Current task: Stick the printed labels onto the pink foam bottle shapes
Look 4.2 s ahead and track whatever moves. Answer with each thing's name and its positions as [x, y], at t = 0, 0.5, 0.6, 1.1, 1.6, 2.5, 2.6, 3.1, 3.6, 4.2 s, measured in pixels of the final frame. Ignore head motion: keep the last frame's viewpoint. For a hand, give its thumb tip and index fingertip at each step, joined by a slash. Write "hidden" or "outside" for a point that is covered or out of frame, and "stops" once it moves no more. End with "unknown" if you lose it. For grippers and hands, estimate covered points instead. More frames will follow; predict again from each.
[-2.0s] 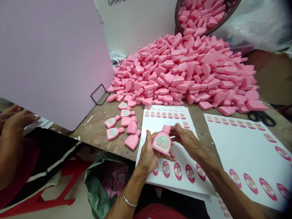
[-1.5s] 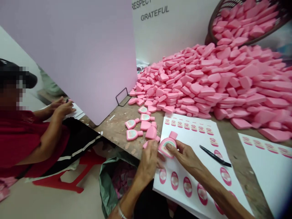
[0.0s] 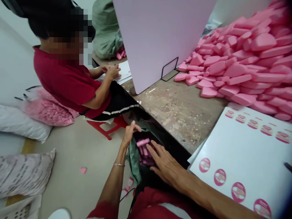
black tweezers: [288, 167] outside outside outside outside outside outside outside hidden outside
label sheet with pink stickers: [251, 164] [251, 164] [251, 164] [251, 164] [251, 164] [272, 172] [271, 172] outside outside hidden
pink foam bottle: hidden hidden hidden hidden [215, 115] [231, 137] [231, 137] [238, 134] [254, 158] [221, 138]
left hand: [134, 120]/[141, 131] [182, 110]/[182, 118] [208, 105]/[206, 113] [252, 100]/[251, 99] [227, 114]/[216, 114] [231, 139]/[231, 136] [233, 139]/[233, 135] [253, 140]/[239, 127] [276, 159]/[254, 157] [235, 141]/[219, 136]
right hand: [155, 166]/[147, 146] outside outside outside outside outside outside outside unknown

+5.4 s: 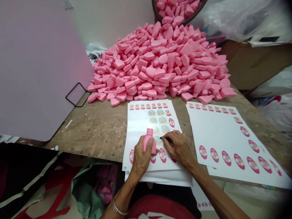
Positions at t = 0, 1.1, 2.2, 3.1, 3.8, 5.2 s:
black tweezers: [167, 139] [173, 139] [171, 131] [192, 102] [188, 140] [183, 143]
pink foam bottle: [149, 142] [148, 142] [147, 141] [121, 121] stops
pink foam bottle: hidden hidden hidden [182, 100] [155, 140] [161, 142]
green printed label: [158, 139] [152, 142] [136, 149] hidden hidden hidden
green printed label: [170, 141] [170, 141] [170, 141] [170, 141] [170, 141] [164, 143]
left hand: [152, 139]/[152, 139] [137, 135]/[152, 137] [151, 144]/[152, 137] [142, 128]/[143, 126] [159, 137]/[160, 138] [152, 134]/[164, 135]
right hand: [164, 138]/[165, 141] [164, 136]/[163, 130] [156, 138]/[162, 125] [179, 105]/[187, 104] [184, 137]/[183, 138] [172, 140]/[169, 134]

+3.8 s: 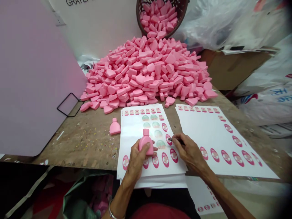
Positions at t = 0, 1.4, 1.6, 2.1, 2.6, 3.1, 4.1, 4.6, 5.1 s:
black tweezers: [177, 141] [172, 144] [170, 145] [168, 144] [167, 144] [169, 116] [155, 131] [156, 130] [156, 135]
pink foam bottle: [146, 144] [152, 145] [152, 145] [151, 145] [151, 145] [128, 143] [102, 130] stops
pink foam bottle: [170, 102] [170, 102] [170, 102] [170, 102] [170, 102] [170, 102] [142, 137] stops
green printed label: [161, 144] [155, 146] [153, 146] [152, 146] [152, 146] [130, 144] hidden hidden hidden
green printed label: [147, 133] [147, 133] [147, 133] [147, 133] [147, 133] [147, 133] hidden hidden [142, 138]
left hand: [150, 141]/[151, 141] [143, 138]/[155, 138] [142, 137]/[156, 138] [141, 137]/[154, 137] [146, 140]/[153, 136] [133, 142]/[132, 138] [144, 132]/[144, 133] [143, 132]/[143, 132] [130, 130]/[144, 131]
right hand: [173, 138]/[173, 139] [161, 142]/[159, 136] [159, 142]/[156, 139] [157, 142]/[155, 139] [157, 141]/[155, 138] [163, 120]/[162, 113] [154, 130]/[154, 131] [150, 131]/[155, 131] [145, 134]/[144, 132]

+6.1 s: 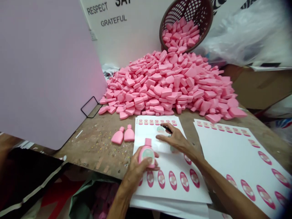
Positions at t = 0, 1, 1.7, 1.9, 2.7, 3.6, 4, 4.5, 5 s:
black tweezers: [167, 130] [185, 144] [186, 147] [188, 148] [189, 151] [178, 139] [180, 107] [190, 124] [183, 147]
pink foam bottle: [147, 155] [120, 148] stops
pink foam bottle: hidden [170, 149] [171, 149] [171, 149] [170, 151] [167, 155] [153, 150] [119, 137] [124, 140]
pink foam bottle: hidden hidden hidden hidden hidden hidden hidden [179, 126] [148, 152]
green printed label: [148, 156] [123, 148] stops
green printed label: hidden hidden [176, 150] [177, 150] [171, 151] [169, 157] [154, 151] [122, 138] hidden
left hand: [153, 156]/[153, 150] [175, 143]/[173, 145] [178, 144]/[176, 145] [176, 143]/[175, 144] [159, 138]/[175, 141] [175, 161]/[174, 151] [159, 154]/[160, 148] [126, 135]/[118, 131] [155, 147]/[151, 145]
right hand: [158, 134]/[160, 124] [183, 143]/[182, 143] [181, 146]/[183, 146] [181, 147]/[184, 147] [177, 148]/[173, 146] [165, 149]/[166, 135] [174, 109]/[182, 105] [185, 123]/[189, 132] [177, 147]/[176, 145]

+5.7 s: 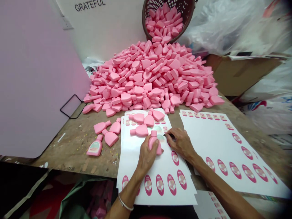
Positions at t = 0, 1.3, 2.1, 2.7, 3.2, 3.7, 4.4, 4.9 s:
black tweezers: [170, 136] [180, 139] [173, 143] [164, 136] [145, 127] [158, 135] [157, 136] [159, 141]
pink foam bottle: [155, 144] [154, 143] [154, 143] [156, 149] [105, 148] [101, 152] stops
pink foam bottle: [141, 131] [141, 131] [141, 131] [141, 131] [136, 131] [135, 147] [140, 144] [140, 144]
green printed label: [161, 138] [164, 142] [154, 146] [154, 152] [122, 152] [101, 152] stops
green printed label: hidden hidden hidden hidden hidden hidden [149, 140] [143, 144]
left hand: [159, 138]/[158, 139] [149, 134]/[159, 138] [144, 133]/[160, 136] [164, 158]/[162, 147] [110, 150]/[104, 139] [142, 139]/[141, 139] [145, 139]/[145, 139] [129, 136]/[142, 135]
right hand: [167, 135]/[167, 136] [171, 135]/[170, 133] [161, 141]/[159, 138] [154, 145]/[158, 126] [140, 135]/[143, 127] [156, 134]/[157, 134] [153, 137]/[156, 137] [148, 139]/[147, 137]

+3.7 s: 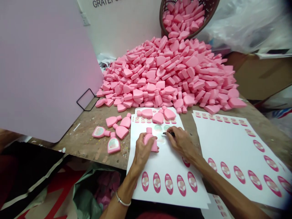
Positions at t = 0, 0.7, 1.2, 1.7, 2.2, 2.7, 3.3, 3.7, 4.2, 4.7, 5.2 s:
black tweezers: [169, 133] [169, 134] [172, 139] [170, 139] [168, 129] [163, 121] [166, 124] [166, 125] [167, 125] [172, 126] [171, 130]
pink foam bottle: [150, 142] [153, 140] [153, 139] [153, 139] [149, 149] [123, 133] stops
pink foam bottle: [158, 117] [158, 117] [158, 117] [158, 117] [158, 117] [157, 122] [154, 130] stops
green printed label: hidden [160, 137] [156, 140] [154, 141] [150, 150] hidden hidden hidden hidden hidden hidden
green printed label: hidden hidden hidden hidden hidden hidden [161, 127] [160, 127] [159, 127] [157, 127] [154, 131]
left hand: [155, 135]/[152, 135] [157, 135]/[156, 136] [142, 131]/[154, 132] [142, 132]/[152, 131] [155, 151]/[156, 142] [140, 133]/[138, 128] [158, 124]/[156, 127] [158, 125]/[156, 127] [157, 125]/[156, 127] [148, 122]/[158, 125] [145, 122]/[158, 125]
right hand: [168, 132]/[168, 132] [163, 135]/[167, 135] [162, 135]/[159, 133] [159, 136]/[157, 136] [157, 135]/[159, 125] [152, 128]/[157, 121] [165, 124]/[166, 125] [163, 125]/[165, 125] [162, 125]/[165, 126] [163, 124]/[161, 121] [160, 128]/[158, 126]

